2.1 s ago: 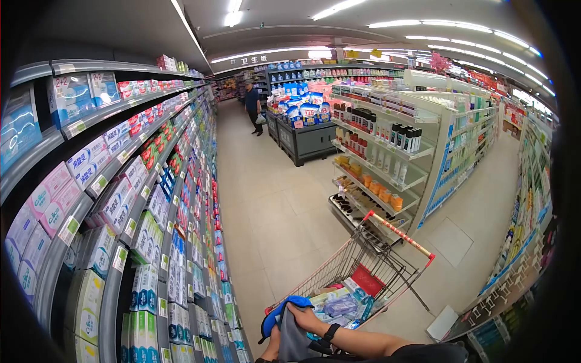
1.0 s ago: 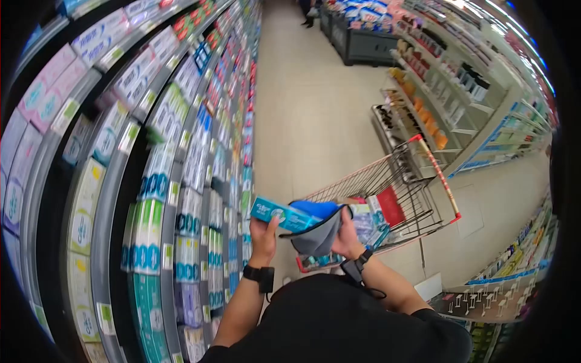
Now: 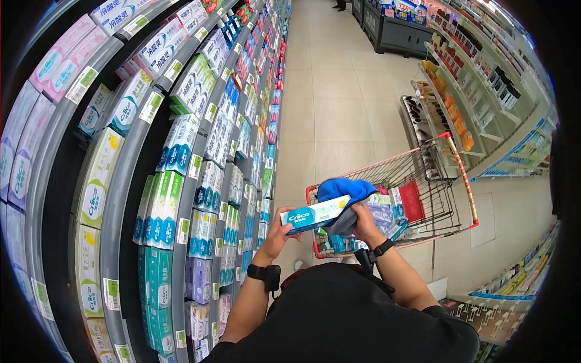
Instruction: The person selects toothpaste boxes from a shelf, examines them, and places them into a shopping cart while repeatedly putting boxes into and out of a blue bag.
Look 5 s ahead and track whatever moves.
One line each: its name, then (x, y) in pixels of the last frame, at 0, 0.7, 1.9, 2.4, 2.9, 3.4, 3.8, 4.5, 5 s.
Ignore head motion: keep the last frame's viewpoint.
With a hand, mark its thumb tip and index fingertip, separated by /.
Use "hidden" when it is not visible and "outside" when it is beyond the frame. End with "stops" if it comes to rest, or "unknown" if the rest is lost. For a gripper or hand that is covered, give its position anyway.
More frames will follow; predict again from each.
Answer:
blue and gray cloth: (345, 198) (350, 213) (333, 230) (315, 226) (379, 160) (424, 196) (448, 198) (443, 207) (376, 174)
teal and white toothpaste box: (315, 215) (293, 220) (198, 234) stops
white Sensodyne toothpaste box: hidden hidden hidden hidden hidden hidden hidden (360, 198) (394, 183)
left hand: (290, 223)/(295, 212) (282, 244)/(274, 224) (207, 255)/(185, 254) (208, 260)/(191, 260) (267, 245)/(252, 237) (321, 220)/(319, 210) (342, 223)/(335, 219) (352, 203)/(349, 203) (392, 207)/(387, 195)
right hand: (351, 204)/(347, 195) (370, 196)/(364, 197) (344, 212)/(341, 213) (332, 210)/(319, 207) (402, 174)/(386, 163) (441, 186)/(429, 175) (458, 191)/(445, 181) (454, 200)/(437, 193) (396, 186)/(392, 182)

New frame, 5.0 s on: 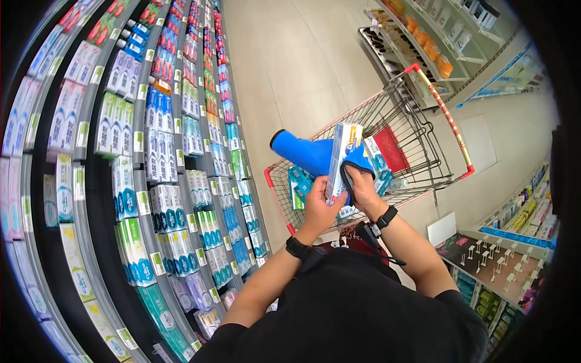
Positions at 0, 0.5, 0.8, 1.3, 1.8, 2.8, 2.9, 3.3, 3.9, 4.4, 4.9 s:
blue and gray cloth: (316, 156) (337, 199) (262, 253) (242, 265) (287, 302) (286, 352) (290, 350) (289, 354) (287, 344) (287, 347) (293, 341)
white Sensodyne toothpaste box: (343, 162) (272, 224) (235, 252) (285, 294) (295, 323) (275, 358) (277, 356) (276, 358) (276, 349) (273, 350) (279, 347)
left hand: (345, 194)/(337, 179) (241, 233)/(236, 223) (214, 247)/(213, 237) (265, 282)/(263, 277) (272, 335)/(266, 328) outside outside outside/(270, 360) (275, 360)/(276, 354) (268, 358)/(277, 354) (270, 356)/(284, 354)
right hand: (346, 165)/(341, 160) (311, 224)/(313, 207) (262, 268)/(251, 246) (258, 276)/(261, 277) (277, 296)/(281, 303) (270, 344)/(267, 348) (274, 343)/(273, 344) (273, 350)/(273, 349) (268, 339)/(270, 337) (273, 343)/(271, 338) (278, 338)/(277, 333)

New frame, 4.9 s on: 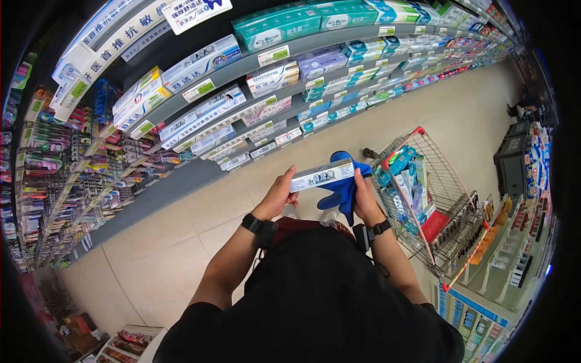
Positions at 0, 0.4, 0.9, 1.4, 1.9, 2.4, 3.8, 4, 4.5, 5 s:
blue and gray cloth: (342, 191) (334, 190) (336, 182) (339, 196) (338, 196) (337, 198) (333, 212) (331, 212) (320, 215) (314, 203)
white Sensodyne toothpaste box: (322, 176) (315, 175) (317, 182) (322, 177) (323, 179) (329, 185) (324, 190) (321, 191) (307, 199) (299, 198)
left hand: (293, 168)/(300, 188) (292, 172)/(297, 178) (292, 173)/(298, 178) (302, 171)/(302, 170) (303, 172)/(304, 172) (311, 185)/(309, 182) (299, 182)/(303, 192) (295, 183)/(300, 194) (281, 190)/(287, 201) (276, 185)/(278, 195)
right hand: (357, 169)/(345, 168) (350, 168)/(335, 170) (351, 164)/(338, 171) (357, 165)/(345, 171) (357, 166)/(346, 172) (359, 170)/(344, 174) (356, 183)/(345, 186) (353, 182)/(338, 187) (337, 185)/(324, 193) (325, 188)/(315, 196)

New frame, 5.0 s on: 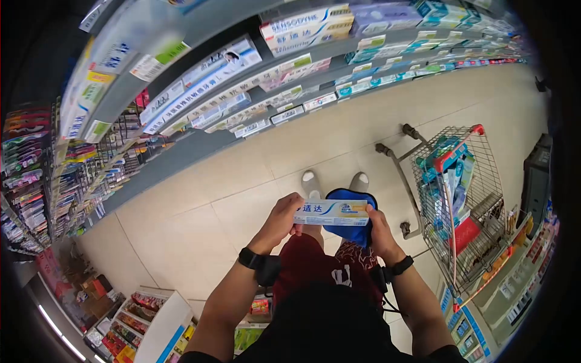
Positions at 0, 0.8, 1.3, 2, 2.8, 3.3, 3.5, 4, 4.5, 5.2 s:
blue and gray cloth: (351, 223) (370, 208) (407, 211) (485, 188) (461, 116) (443, 100) (442, 108) (478, 173) (489, 309) (506, 291)
white Sensodyne toothpaste box: (331, 212) (356, 211) (382, 204) (469, 202) (323, 22) (312, 34) (309, 20) stops
left hand: (301, 199)/(303, 212) (331, 203)/(335, 212) (365, 217)/(366, 199) (464, 222)/(461, 203) (288, 38)/(281, 24) (277, 37)/(266, 37) (285, 36)/(264, 34) (343, 125)/(337, 131) (466, 245)/(471, 233) (457, 202)/(451, 184)
right hand: (369, 205)/(353, 210) (385, 200)/(372, 205) (415, 204)/(403, 201) (482, 207)/(479, 188) (470, 113)/(459, 115) (450, 98)/(443, 98) (448, 109)/(440, 110) (493, 176)/(479, 167) (491, 313)/(500, 291) (508, 295)/(506, 279)

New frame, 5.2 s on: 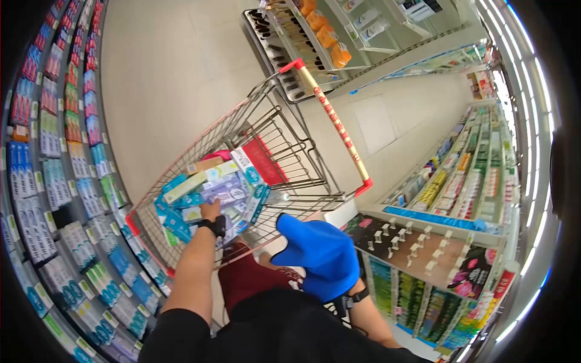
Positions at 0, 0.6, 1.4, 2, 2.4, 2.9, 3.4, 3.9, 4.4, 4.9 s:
blue and gray cloth: (320, 256) (305, 229) (364, 266) (280, 357) outside outside outside outside (167, 356) (171, 354)
lavender toothpaste box: (224, 193) (259, 195) (286, 291) (265, 362) outside outside outside outside outside outside
left hand: (218, 198)/(201, 205) (258, 233)/(247, 209) (250, 305)/(230, 295) outside outside outside outside outside outside outside
right hand: (338, 240)/(300, 230) (296, 249)/(273, 233) (356, 296)/(341, 287) (278, 361)/outside outside outside outside outside outside/(168, 359) (178, 362)/(172, 359)

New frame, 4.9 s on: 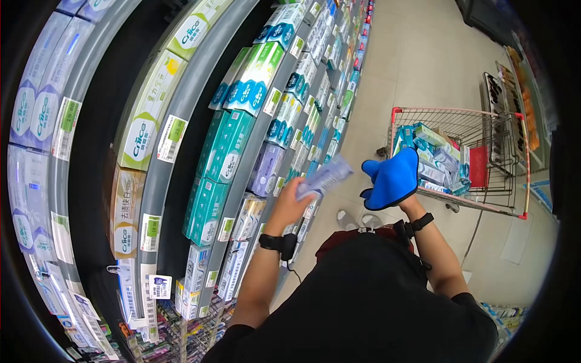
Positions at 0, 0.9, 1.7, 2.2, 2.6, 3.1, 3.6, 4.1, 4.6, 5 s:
blue and gray cloth: (391, 179) (380, 203) (386, 210) (390, 210) (410, 201) (434, 204) (497, 199) (503, 211) (508, 210) (518, 179)
lavender toothpaste box: (324, 178) (263, 167) (261, 159) (259, 160) (256, 162) (269, 160) (269, 160) hidden hidden hidden
lavender toothpaste box: (431, 173) (431, 173) (431, 173) (431, 173) (431, 173) (431, 173) (431, 173) (431, 173) (432, 171) (445, 158)
left hand: (313, 196)/(304, 181) (261, 183)/(248, 181) (257, 169)/(247, 172) (252, 167)/(248, 166) (251, 171)/(238, 170) (286, 181)/(270, 167) (410, 205)/(410, 201) (428, 177)/(426, 175) (433, 169)/(436, 164) (448, 161)/(443, 151)
right hand: (375, 197)/(377, 188) (371, 214)/(368, 211) (369, 224)/(379, 218) (372, 226)/(379, 218) (400, 210)/(405, 209) (422, 212)/(428, 207) (500, 202)/(494, 194) (514, 218)/(512, 209) (521, 219)/(515, 211) (521, 183)/(522, 176)

